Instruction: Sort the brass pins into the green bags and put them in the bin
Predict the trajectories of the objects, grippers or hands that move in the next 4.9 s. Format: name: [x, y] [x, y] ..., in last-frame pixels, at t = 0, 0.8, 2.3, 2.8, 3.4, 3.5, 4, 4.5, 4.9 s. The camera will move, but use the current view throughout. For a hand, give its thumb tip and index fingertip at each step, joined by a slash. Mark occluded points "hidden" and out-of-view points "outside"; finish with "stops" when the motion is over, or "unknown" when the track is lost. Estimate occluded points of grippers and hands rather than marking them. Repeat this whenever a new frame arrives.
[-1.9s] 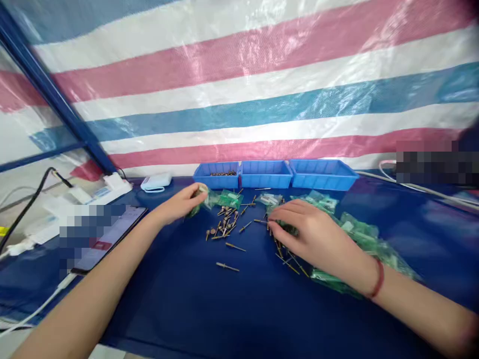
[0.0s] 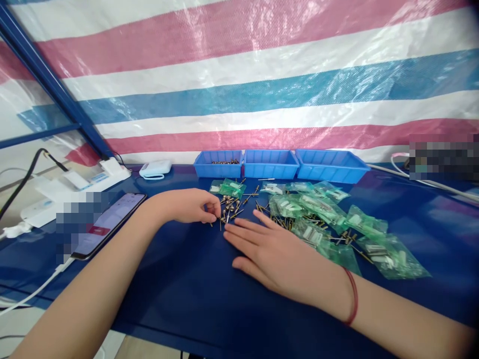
brass pin with round head: [220, 218] [234, 215] [273, 208] [238, 148] hidden hidden hidden hidden hidden
brass pin with round head: hidden hidden hidden [242, 219] [243, 219] [249, 215] [270, 216] stops
left hand: [214, 219]/[216, 221] [240, 209]/[239, 212] [269, 209]/[270, 213] [241, 155]/[238, 157] [238, 221]/[238, 222] [244, 219]/[244, 219] [263, 224]/[260, 222] [264, 221]/[264, 221] [266, 223]/[269, 217]
right hand: [235, 263]/[224, 238] [261, 231]/[250, 226] [280, 213]/[275, 211] [278, 212]/[278, 188] [266, 230]/[255, 229] [267, 228]/[258, 225] [273, 220]/[266, 218] [276, 217]/[266, 216] [273, 216]/[264, 221]

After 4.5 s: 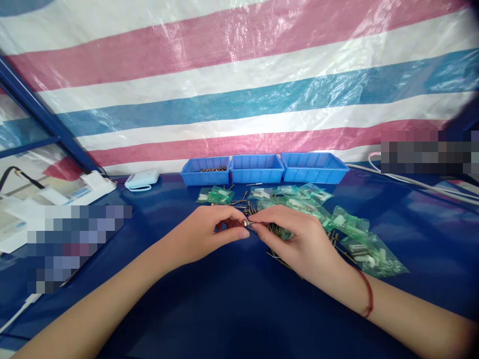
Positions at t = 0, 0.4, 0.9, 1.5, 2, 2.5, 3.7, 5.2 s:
brass pin with round head: hidden hidden hidden [214, 208] [245, 218] [251, 218] [222, 164] hidden
left hand: [247, 230]/[248, 229] [249, 232]/[252, 225] [215, 171]/[217, 165] [211, 208]/[211, 209] [250, 221]/[243, 215] [246, 216]/[247, 233] [223, 162]/[223, 158] [246, 226]/[244, 224]
right hand: [257, 226]/[248, 225] [255, 225]/[246, 231] [260, 221]/[255, 201] [257, 227]/[251, 208] [255, 227]/[237, 218] [257, 222]/[247, 220] [264, 219]/[259, 197] [256, 227]/[249, 226]

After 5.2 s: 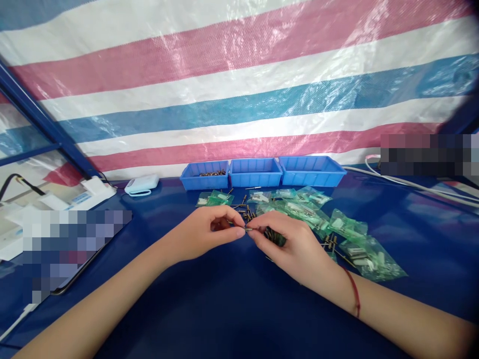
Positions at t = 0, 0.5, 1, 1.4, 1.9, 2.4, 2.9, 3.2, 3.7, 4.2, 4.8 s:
brass pin with round head: [245, 228] [246, 226] [220, 170] hidden hidden hidden hidden hidden hidden hidden hidden
brass pin with round head: hidden hidden hidden [226, 212] [233, 220] [241, 228] [246, 226] [246, 226] hidden hidden hidden
left hand: [244, 231]/[242, 230] [246, 228]/[245, 225] [216, 170]/[216, 166] [225, 214]/[231, 212] [229, 226]/[231, 223] [236, 231]/[240, 229] [243, 231]/[245, 221] [246, 232]/[248, 227] [210, 182]/[215, 171] [211, 205]/[221, 201] [227, 227]/[229, 225]
right hand: [254, 232]/[247, 231] [254, 231]/[247, 226] [259, 223]/[249, 220] [259, 228]/[248, 225] [255, 229]/[245, 227] [253, 231]/[246, 231] [255, 229]/[248, 228] [254, 230]/[248, 229] [249, 226]/[238, 227] [228, 218]/[228, 219] [236, 226]/[237, 221]

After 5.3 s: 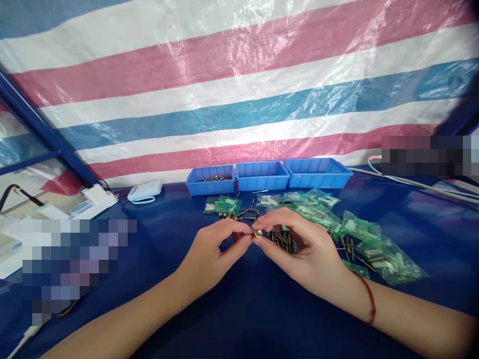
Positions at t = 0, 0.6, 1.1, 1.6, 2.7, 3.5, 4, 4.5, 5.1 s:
brass pin with round head: hidden hidden hidden hidden hidden [236, 218] [258, 224] [259, 218] [242, 192]
left hand: [248, 236]/[253, 238] [216, 170]/[215, 162] [248, 225]/[257, 217] [252, 227]/[255, 221] [217, 171]/[216, 169] [232, 220]/[237, 220] [255, 221]/[257, 226] [259, 224]/[262, 216] [242, 195]/[242, 191]
right hand: [262, 238]/[260, 229] [259, 227]/[257, 224] [261, 224]/[256, 225] [264, 219]/[254, 220] [272, 223]/[266, 207] [266, 228]/[258, 225] [266, 226]/[260, 228] [268, 223]/[261, 221] [267, 217]/[260, 211]

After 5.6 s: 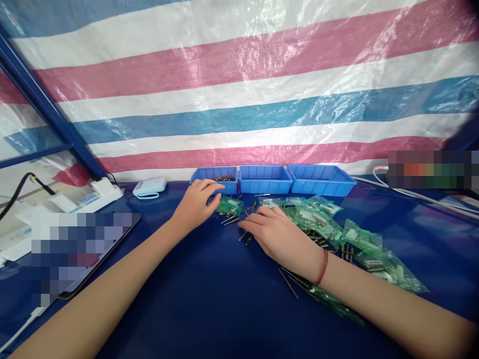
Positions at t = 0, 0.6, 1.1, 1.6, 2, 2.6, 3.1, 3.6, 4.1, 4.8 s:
brass pin with round head: hidden hidden [259, 218] [258, 218] [260, 216] [259, 215] [213, 179] hidden hidden hidden
left hand: [219, 194]/[225, 188] [245, 217]/[254, 216] [255, 224]/[256, 220] [252, 221]/[254, 220] [253, 220]/[256, 218] [255, 217]/[256, 217] [212, 183]/[216, 178] [210, 197]/[217, 194] [222, 205]/[229, 201] [223, 206]/[230, 204]
right hand: [253, 229]/[240, 229] [255, 234]/[246, 236] [264, 216]/[259, 220] [262, 221]/[257, 216] [264, 221]/[260, 216] [263, 223]/[263, 216] [245, 221]/[235, 223] [232, 216]/[232, 218] [235, 227]/[236, 231] [245, 221]/[241, 221]

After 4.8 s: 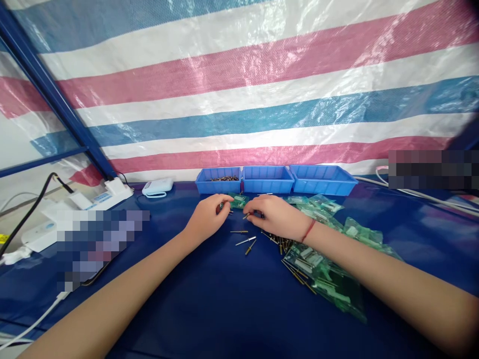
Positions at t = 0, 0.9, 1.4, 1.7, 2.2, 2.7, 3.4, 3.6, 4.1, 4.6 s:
brass pin with round head: [245, 215] [246, 212] [251, 210] [251, 212] [231, 175] hidden hidden hidden hidden hidden
brass pin with round head: hidden hidden hidden hidden [239, 209] [225, 215] [264, 218] [265, 217] [267, 221] [226, 161]
left hand: [227, 204]/[233, 202] [238, 216]/[245, 212] [246, 215]/[249, 214] [246, 215]/[250, 211] [228, 180]/[229, 180] [220, 193]/[226, 189] [259, 228]/[266, 225] [258, 226]/[264, 224] [260, 226]/[265, 224] [227, 167]/[228, 166]
right hand: [248, 217]/[244, 218] [252, 216]/[247, 215] [254, 215]/[250, 210] [255, 215]/[252, 210] [264, 202]/[261, 199] [231, 215]/[233, 217] [269, 212]/[264, 223] [270, 216]/[265, 219] [270, 227]/[269, 224] [285, 208]/[279, 208]

